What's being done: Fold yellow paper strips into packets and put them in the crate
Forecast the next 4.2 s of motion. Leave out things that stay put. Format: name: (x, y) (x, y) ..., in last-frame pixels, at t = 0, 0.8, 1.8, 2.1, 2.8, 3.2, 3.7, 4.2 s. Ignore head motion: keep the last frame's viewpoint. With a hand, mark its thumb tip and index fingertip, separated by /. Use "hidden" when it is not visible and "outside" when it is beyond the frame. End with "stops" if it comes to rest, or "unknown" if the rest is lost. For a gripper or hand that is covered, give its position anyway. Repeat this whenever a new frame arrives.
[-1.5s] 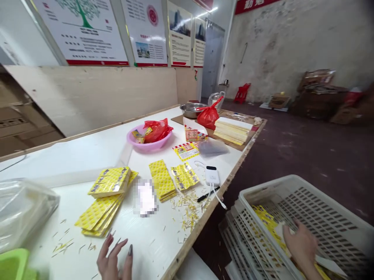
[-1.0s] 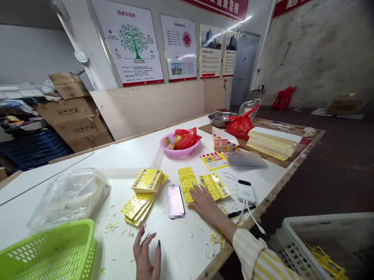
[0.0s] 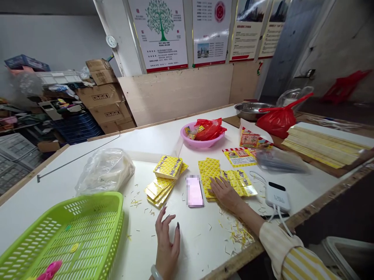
yellow patterned paper strip: (210, 174) (211, 177) (187, 226) (187, 226) (187, 226) (187, 226) (187, 226) (181, 237)
yellow printed strip with white back: (240, 183) (240, 183) (240, 183) (235, 176) (175, 233) (183, 234) (188, 242) (209, 234)
left hand: (176, 227)/(175, 217) (177, 227)/(176, 217) (163, 220)/(159, 211) (163, 220)/(159, 211) (167, 224)/(182, 225) (176, 230)/(185, 228) (186, 244)/(191, 257) (184, 218)/(178, 208)
right hand: (211, 191)/(210, 185) (213, 190)/(212, 190) (238, 183)/(242, 177) (243, 179)/(241, 176) (185, 256)/(174, 249) (186, 251)/(182, 250) (192, 249)/(190, 242) (206, 213)/(207, 219)

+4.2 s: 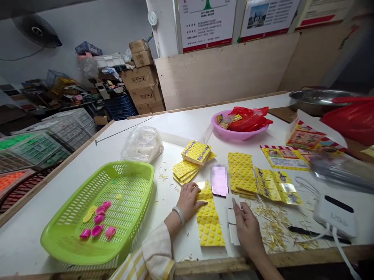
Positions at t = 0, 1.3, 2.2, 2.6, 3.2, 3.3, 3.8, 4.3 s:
yellow printed strip with white back: (233, 223) (216, 214) stops
left hand: (206, 201)/(201, 190) (206, 204)/(201, 194) (203, 197)/(207, 193) (202, 194)/(205, 194) (202, 194)/(206, 193) (200, 192)/(206, 193) (204, 191)/(203, 194) (208, 193)/(203, 194)
right hand: (233, 203)/(232, 209) (217, 200)/(218, 208) stops

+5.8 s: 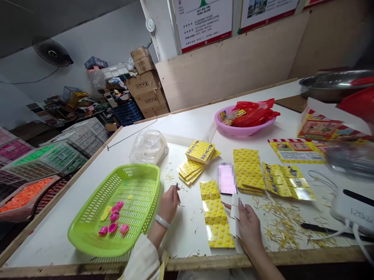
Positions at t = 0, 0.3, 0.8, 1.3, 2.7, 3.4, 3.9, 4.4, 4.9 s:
yellow patterned paper strip: (216, 215) (217, 216) (216, 217) (217, 218) (222, 219) (223, 221) (221, 213) stops
yellow printed strip with white back: (235, 216) (233, 218) (229, 220) (228, 220) (223, 197) (213, 194) (212, 191) (213, 192) (220, 205)
left hand: (178, 189)/(182, 193) (215, 224)/(217, 213) (216, 223)/(217, 218) (211, 212)/(215, 220) (212, 198)/(211, 199) (208, 199)/(210, 197) (217, 209)/(216, 210) (215, 209)/(216, 209) (215, 208)/(218, 207)
right hand: (237, 201)/(235, 209) (233, 201)/(233, 209) (228, 202)/(230, 213) (226, 201)/(228, 212) (219, 190)/(223, 192) (211, 193)/(216, 194) (213, 193)/(216, 192) (215, 195)/(216, 194) (214, 203)/(222, 196)

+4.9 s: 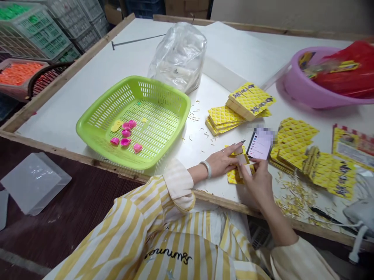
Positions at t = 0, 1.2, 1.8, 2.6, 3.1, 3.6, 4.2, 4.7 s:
yellow printed strip with white back: (244, 165) (247, 162) (242, 160) (241, 160) (240, 163) (237, 164) stops
left hand: (236, 165)/(239, 165) (237, 166)/(234, 166) (236, 166)/(245, 155) (232, 169)/(240, 161) (232, 167)/(239, 160) (226, 166)/(240, 156) (226, 166)/(238, 149) (226, 166)/(237, 152)
right hand: (241, 161)/(249, 158) (245, 169)/(252, 167) (243, 173)/(238, 177) (237, 174)/(233, 175) (246, 162)/(246, 160) (244, 163)/(242, 166) (242, 161)/(242, 160) (234, 159)/(238, 159)

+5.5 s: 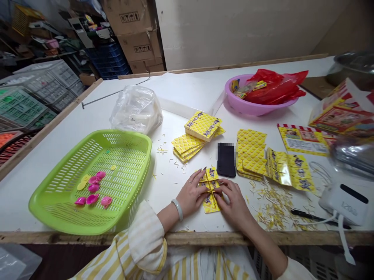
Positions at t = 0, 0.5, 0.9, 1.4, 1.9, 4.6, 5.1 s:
yellow patterned paper strip: (211, 192) (211, 193) (209, 190) (208, 191) (211, 185) outside outside
yellow printed strip with white back: (211, 188) (211, 190) (208, 187) (208, 187) (212, 184) outside outside
left hand: (206, 193)/(210, 191) (205, 193)/(208, 190) (204, 191)/(209, 190) (204, 192)/(212, 187) (202, 186)/(210, 186) unknown
right hand: (218, 192)/(214, 191) (220, 192)/(215, 191) (215, 195)/(206, 191) (216, 194)/(206, 188) (228, 193)/(229, 180) outside outside

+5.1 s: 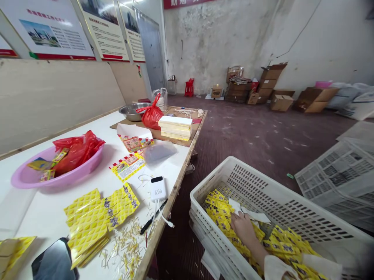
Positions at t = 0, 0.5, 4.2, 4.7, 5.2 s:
yellow patterned paper strip: (233, 214) (225, 207) (238, 191) hidden hidden
yellow printed strip with white back: (233, 214) (225, 207) (238, 191) hidden hidden
right hand: (235, 218)/(231, 219) (243, 223)/(233, 213) (226, 195)/(229, 194) outside/(258, 262) (250, 277)/(248, 258)

